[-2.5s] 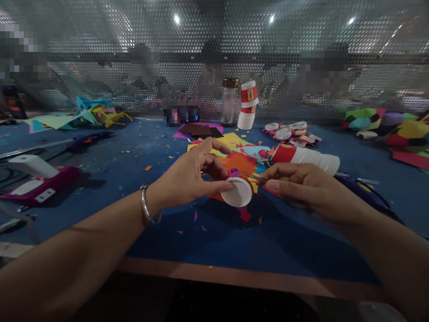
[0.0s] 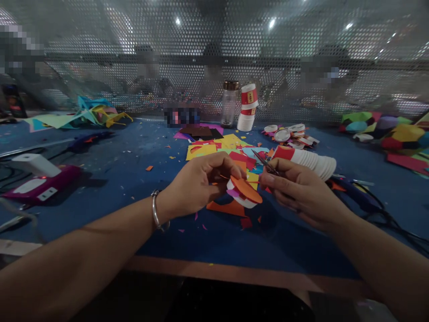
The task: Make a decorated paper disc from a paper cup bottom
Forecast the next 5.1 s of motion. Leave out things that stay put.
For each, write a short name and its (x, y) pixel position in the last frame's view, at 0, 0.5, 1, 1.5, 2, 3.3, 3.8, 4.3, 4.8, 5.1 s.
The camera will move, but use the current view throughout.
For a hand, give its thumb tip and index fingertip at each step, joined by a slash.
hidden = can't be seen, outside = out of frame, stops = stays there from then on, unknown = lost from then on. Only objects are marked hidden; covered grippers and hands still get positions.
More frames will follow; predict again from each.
paper cup bottom disc with orange face: (244, 191) (248, 178) (237, 170) (240, 187) (240, 188) (240, 188) (241, 190) (242, 185) (246, 181) (246, 180)
small scissors: (268, 165) (270, 167) (275, 162) (266, 165) (260, 178) (262, 178) (261, 180) (266, 175) stops
left hand: (238, 192)/(238, 181) (240, 184)/(239, 177) (234, 181)/(235, 169) (243, 189)/(235, 192) (245, 189)/(247, 187) (245, 188)/(245, 188) (248, 192)/(248, 191) (248, 185)/(237, 186) (248, 187)/(239, 180) (247, 187)/(238, 181)
right hand: (254, 180)/(269, 177) (256, 178)/(267, 178) (264, 169)/(271, 175) (263, 170)/(267, 179) (254, 177)/(259, 191) (255, 179)/(262, 193) (254, 181)/(260, 194) (264, 173)/(269, 187) (262, 174)/(265, 187) (262, 175)/(265, 187)

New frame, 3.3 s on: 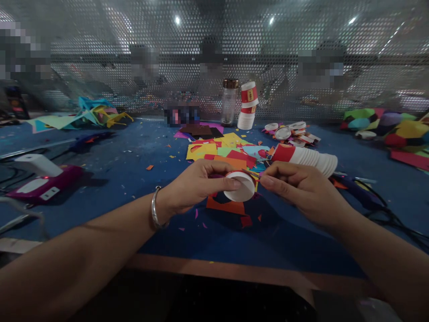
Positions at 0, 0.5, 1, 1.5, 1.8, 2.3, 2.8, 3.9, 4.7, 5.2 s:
paper cup bottom disc with orange face: (240, 186) (241, 188) (242, 184) (246, 179) (246, 178) (248, 180) (248, 183) (247, 186) (248, 189) (240, 188)
left hand: (245, 186)/(245, 186) (247, 190)/(247, 189) (248, 183)/(237, 184) (247, 185)/(239, 178) (246, 185)/(238, 179) (246, 187)/(237, 181) (246, 189)/(237, 183) (248, 187)/(238, 187) (249, 189)/(238, 190) (245, 190)/(238, 186)
right hand: (254, 177)/(262, 191) (253, 179)/(260, 192) (263, 170)/(269, 185) (261, 171)/(265, 185) (262, 172)/(265, 185) (260, 172)/(266, 185) (259, 175)/(266, 188) (256, 176)/(264, 191) (259, 175)/(267, 192) (254, 180)/(261, 191)

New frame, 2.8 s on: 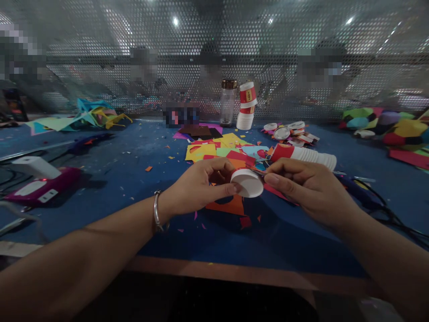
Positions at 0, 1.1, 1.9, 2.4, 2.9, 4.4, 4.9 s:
paper cup bottom disc with orange face: (247, 183) (245, 186) (246, 189) (238, 189) (240, 192) (243, 177) (234, 172)
small scissors: (265, 174) (263, 176) (263, 175) (259, 176) (259, 181) (268, 162) (269, 161)
left hand: (245, 190)/(236, 183) (247, 187)/(237, 187) (248, 189)/(237, 190) (244, 190)/(237, 186) (246, 194)/(240, 192) (244, 182)/(236, 178) (248, 185)/(243, 182)
right hand: (258, 176)/(265, 188) (255, 177)/(263, 191) (258, 175)/(266, 193) (253, 180)/(260, 192) (252, 184)/(259, 195) (269, 160)/(275, 176) (264, 166)/(271, 176)

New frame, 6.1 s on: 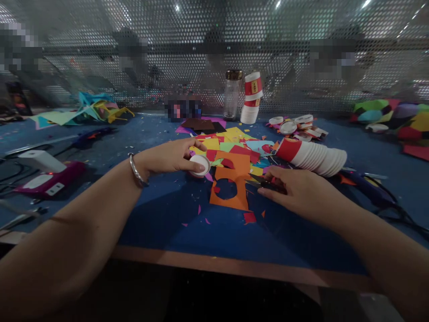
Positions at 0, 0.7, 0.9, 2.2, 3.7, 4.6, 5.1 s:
paper cup bottom disc with orange face: (198, 166) (195, 176) (193, 179) (193, 179) (233, 194) (223, 202) (223, 202)
small scissors: (269, 184) (270, 187) (270, 188) (269, 188) (272, 202) stops
orange paper sheet with round hole: (231, 182) (231, 182) (229, 175) (225, 152) (223, 145) (223, 145) (233, 151)
left hand: (205, 171)/(205, 154) (227, 181)/(222, 171) (222, 162)/(215, 162) (214, 163)/(211, 158) (224, 204)/(233, 184) (207, 160)/(210, 160) (227, 162)/(234, 159)
right hand: (260, 188)/(264, 180) (259, 189)/(264, 182) (260, 190)/(267, 185) (259, 191)/(265, 185) (278, 170)/(280, 181) (298, 154)/(301, 165) (305, 155)/(304, 160)

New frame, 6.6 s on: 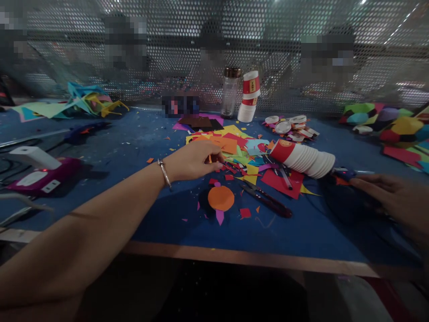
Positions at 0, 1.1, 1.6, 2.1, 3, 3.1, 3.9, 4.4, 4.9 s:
blue hot glue gun: hidden hidden hidden (340, 183) (274, 186) (272, 186) (268, 187) stops
left hand: (219, 166)/(220, 166) (223, 194)/(221, 181) (209, 177)/(209, 173) (212, 178)/(211, 178) (218, 167)/(217, 164) (218, 168)/(217, 165) (219, 172)/(218, 166) (220, 174)/(219, 170) (220, 175)/(220, 172)

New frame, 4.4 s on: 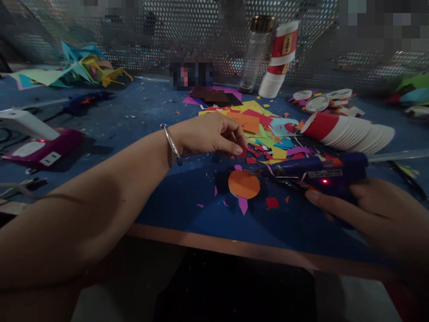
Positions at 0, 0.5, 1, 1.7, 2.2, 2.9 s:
blue hot glue gun: (324, 175) (326, 176) (328, 177) (344, 179) (357, 179) (375, 180)
left hand: (243, 155)/(241, 152) (243, 157)/(241, 154) (247, 161)/(244, 157) (248, 160)/(246, 154) (257, 169)/(258, 163) (259, 175)/(264, 166)
right hand: (306, 192)/(332, 216) (312, 191)/(330, 215) (308, 189)/(330, 217) (322, 198)/(348, 236) unknown

